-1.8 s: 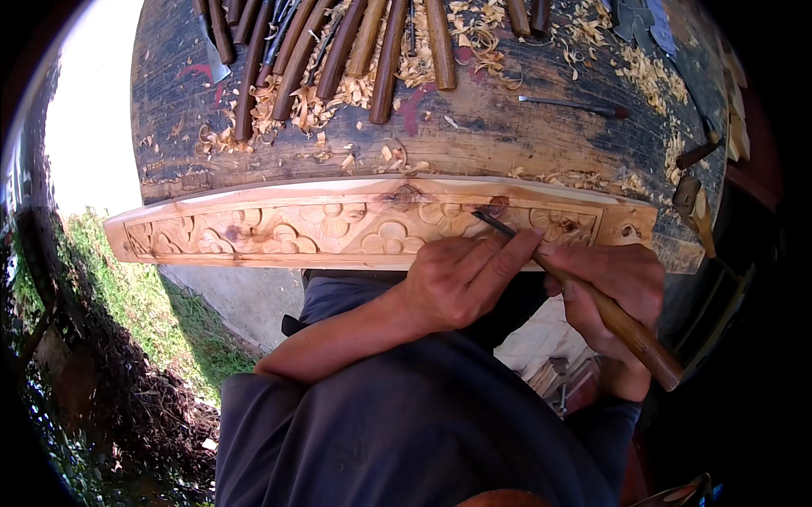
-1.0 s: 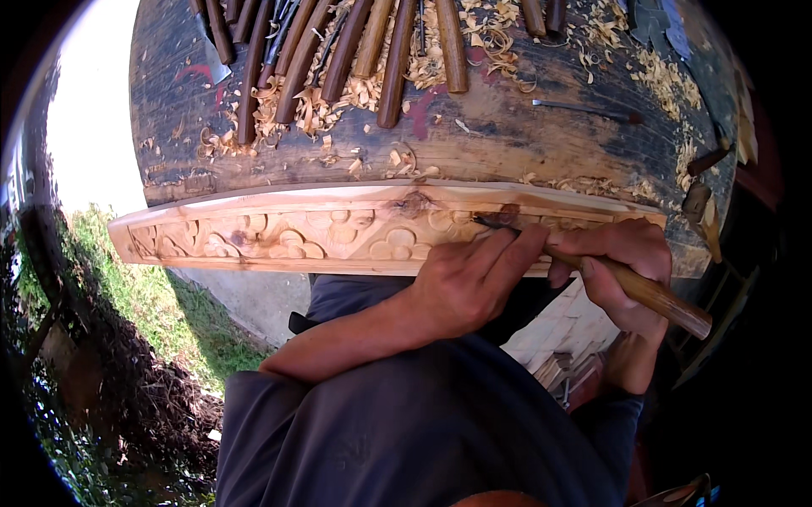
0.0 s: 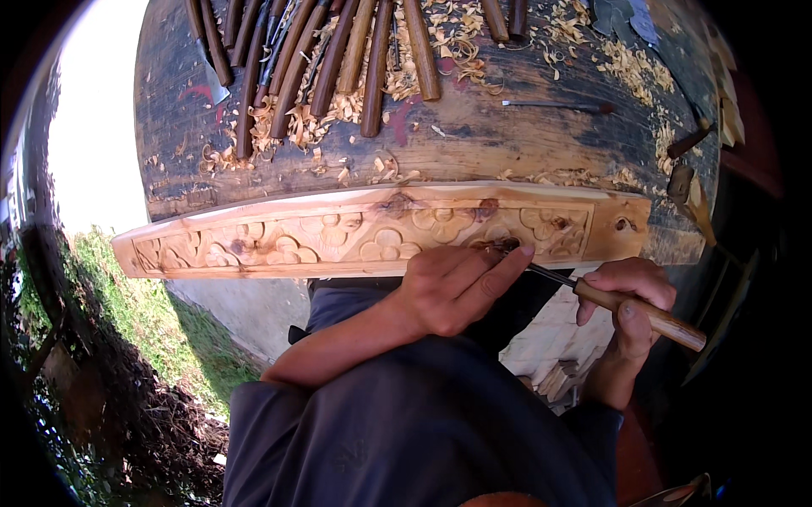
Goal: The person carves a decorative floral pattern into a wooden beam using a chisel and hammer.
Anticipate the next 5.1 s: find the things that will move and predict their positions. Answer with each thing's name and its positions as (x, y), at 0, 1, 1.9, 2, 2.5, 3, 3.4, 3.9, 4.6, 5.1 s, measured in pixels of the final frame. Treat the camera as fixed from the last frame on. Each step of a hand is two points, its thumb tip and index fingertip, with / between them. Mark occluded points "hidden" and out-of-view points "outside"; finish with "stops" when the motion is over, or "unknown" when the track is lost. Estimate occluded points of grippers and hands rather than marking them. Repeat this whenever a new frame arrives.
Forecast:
wood-handled carving chisel: (596, 295) (551, 316) (550, 310) (551, 309) (561, 283) (552, 298) (554, 310) (560, 307) (553, 281) (619, 285)
left hand: (494, 275)/(524, 245) (477, 272)/(510, 245) (471, 275)/(504, 240) (472, 280)/(504, 240) (483, 266)/(523, 236) (499, 270)/(521, 244) (494, 270)/(508, 245) (492, 265)/(501, 239) (493, 268)/(513, 246) (409, 242)/(410, 220)
right hand: (622, 317)/(591, 276) (531, 306)/(529, 272) (543, 285)/(521, 258) (545, 284)/(522, 260) (577, 296)/(548, 254) (545, 296)/(534, 266) (537, 297)/(531, 266) (537, 278)/(531, 262) (568, 287)/(546, 255) (636, 289)/(616, 254)

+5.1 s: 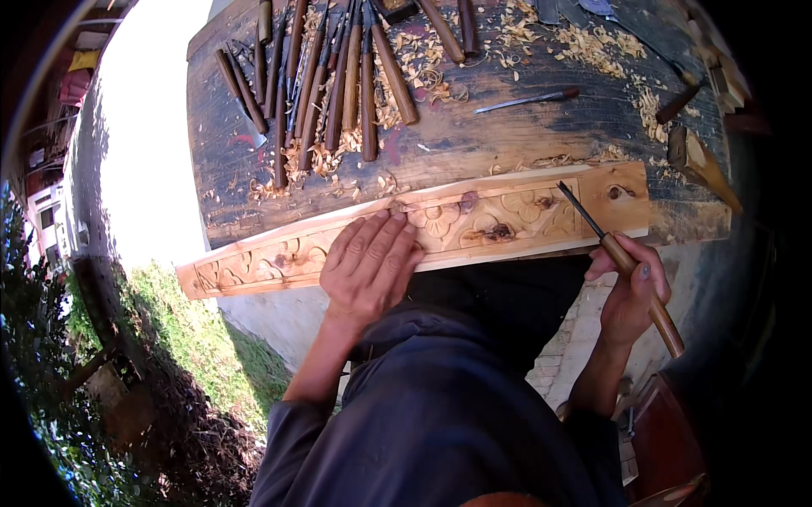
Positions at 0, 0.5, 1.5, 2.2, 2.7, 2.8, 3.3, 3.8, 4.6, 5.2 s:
wood-handled carving chisel: (625, 262) (621, 288) (537, 262) (540, 266) (515, 299) (524, 297) (507, 21) outside (593, 151) (596, 161)
left hand: (416, 248)/(412, 227) (329, 209)/(321, 197) (334, 210)/(324, 199) (327, 213)/(322, 199) (338, 216)/(325, 202) (336, 213)/(324, 200) (338, 214)/(325, 199) (333, 216)/(328, 200) (433, 281)/(426, 256) (411, 278)/(333, 199)
right hand: (643, 262)/(618, 233) (618, 275)/(606, 252) (504, 254)/(501, 238) (513, 251)/(507, 238) (497, 290)/(494, 271) (508, 288)/(500, 266) (459, 7)/(451, 6) outside (573, 134)/(579, 107) (579, 142)/(583, 113)

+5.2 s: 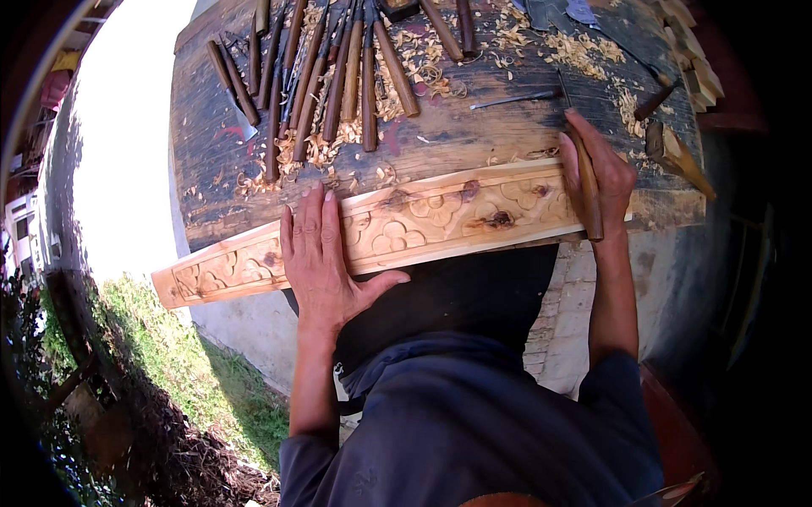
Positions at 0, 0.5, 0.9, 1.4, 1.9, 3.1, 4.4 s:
wood-handled carving chisel: (582, 155) (578, 163) (619, 182) (529, 287) (524, 288) (517, 292) (516, 283)
wooden beam with floral carving: (398, 224) (400, 224) (459, 225) (473, 218) stops
left hand: (407, 273)/(330, 192) (398, 266)/(332, 195) (460, 267)/(400, 187) (467, 257)/(473, 234) (451, 271)/(479, 231) (459, 262)/(469, 234) (467, 253)/(476, 228)
right hand: (566, 137)/(571, 111) (557, 149)/(567, 122) (600, 168)/(609, 142) (520, 289)/(512, 260) (511, 289)/(498, 253) (505, 278)/(486, 253) (514, 288)/(498, 258)

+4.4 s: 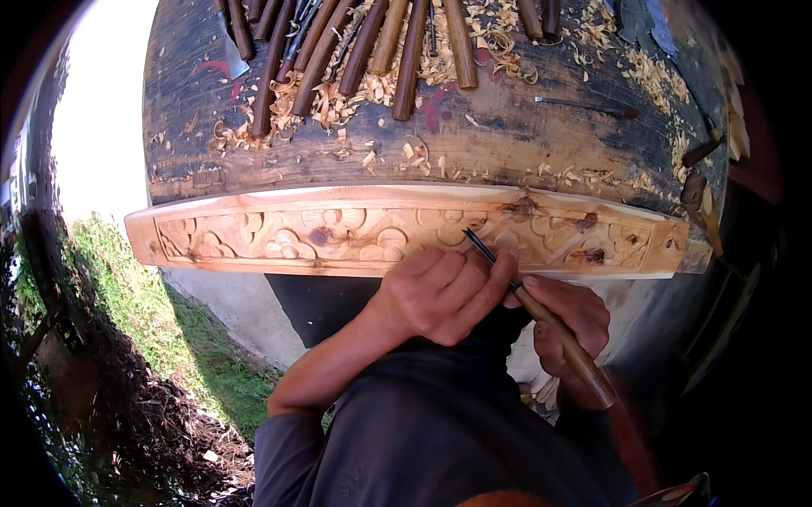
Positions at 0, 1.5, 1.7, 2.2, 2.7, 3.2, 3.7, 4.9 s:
wood-handled carving chisel: (542, 314) (587, 301) (587, 297) (578, 286) (587, 281) (589, 285) (593, 287) (578, 273)
left hand: (492, 264)/(514, 244) (502, 260)/(522, 233) (502, 259)/(519, 231) (510, 257)/(517, 229) (505, 261)/(541, 226) (507, 259)/(533, 224) (504, 247)/(522, 217) (512, 264)/(540, 225)
right hand: (535, 315)/(528, 282) (582, 280)/(543, 256) (568, 289)/(543, 259) (573, 276)/(538, 252) (586, 282)/(561, 255) (578, 282)/(556, 256) (569, 283)/(551, 255) (594, 288)/(555, 252)

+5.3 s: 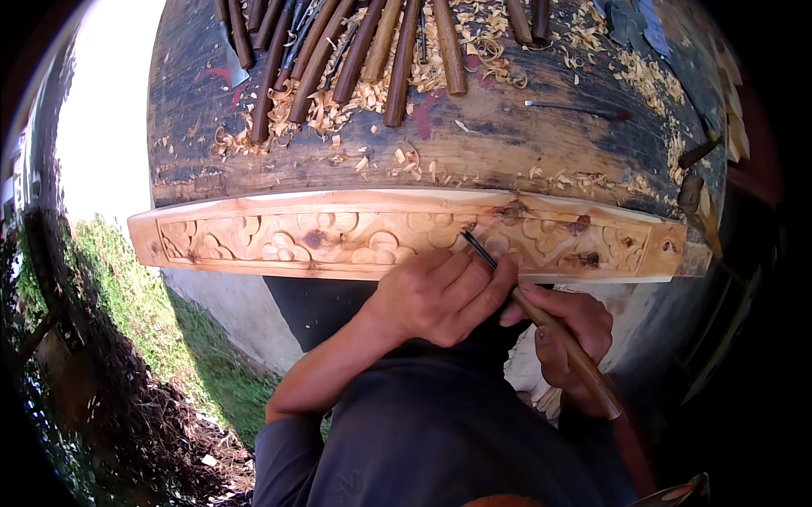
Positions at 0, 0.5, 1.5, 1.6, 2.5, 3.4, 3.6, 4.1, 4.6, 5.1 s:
wood-handled carving chisel: (544, 318) (545, 323) (553, 307) (549, 297) (580, 277) (537, 351) (501, 364) (462, 362) (446, 352) (448, 349)
left hand: (482, 278)/(511, 253) (481, 276)/(507, 252) (478, 269)/(502, 242) (477, 269)/(504, 239) (348, 213)/(328, 193) (481, 282)/(455, 193) (495, 302)/(503, 256) (485, 310)/(501, 282) (473, 295)/(486, 265) (472, 292)/(483, 262)
right hand: (532, 325)/(527, 285) (532, 321)/(524, 285) (536, 292)/(520, 269) (539, 290)/(522, 266) (590, 295)/(571, 240) (515, 339)/(543, 309) (479, 339)/(515, 321) (405, 375)/(417, 358) (372, 388)/(443, 379) (378, 389)/(439, 372)

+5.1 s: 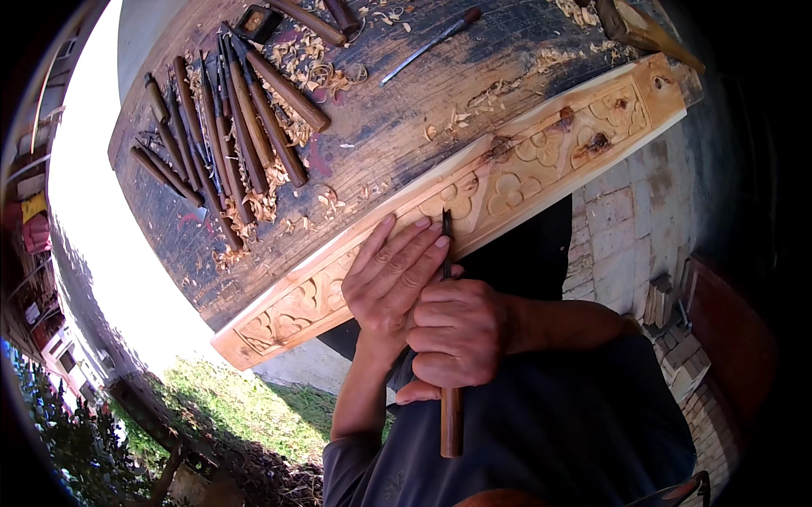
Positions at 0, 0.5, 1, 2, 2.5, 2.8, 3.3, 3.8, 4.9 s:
wood-handled carving chisel: (450, 330) (453, 335) (449, 334) (450, 335) (445, 334) (442, 330) (441, 321) (576, 306) (534, 317)
left hand: (458, 266)/(445, 237) (446, 278)/(443, 244) (444, 274)/(446, 247) (444, 288)/(446, 254) (442, 280)/(442, 251) (440, 276)/(441, 250) (440, 277)/(441, 246) (474, 275)/(468, 245) (473, 258)/(493, 227)
right hand: (401, 388)/(447, 354) (393, 375)/(456, 350) (392, 367)/(437, 352) (393, 377)/(445, 360) (390, 370)/(435, 355) (386, 368)/(441, 354) (387, 362)/(442, 348) (561, 355)/(557, 255) (513, 318)/(506, 267)

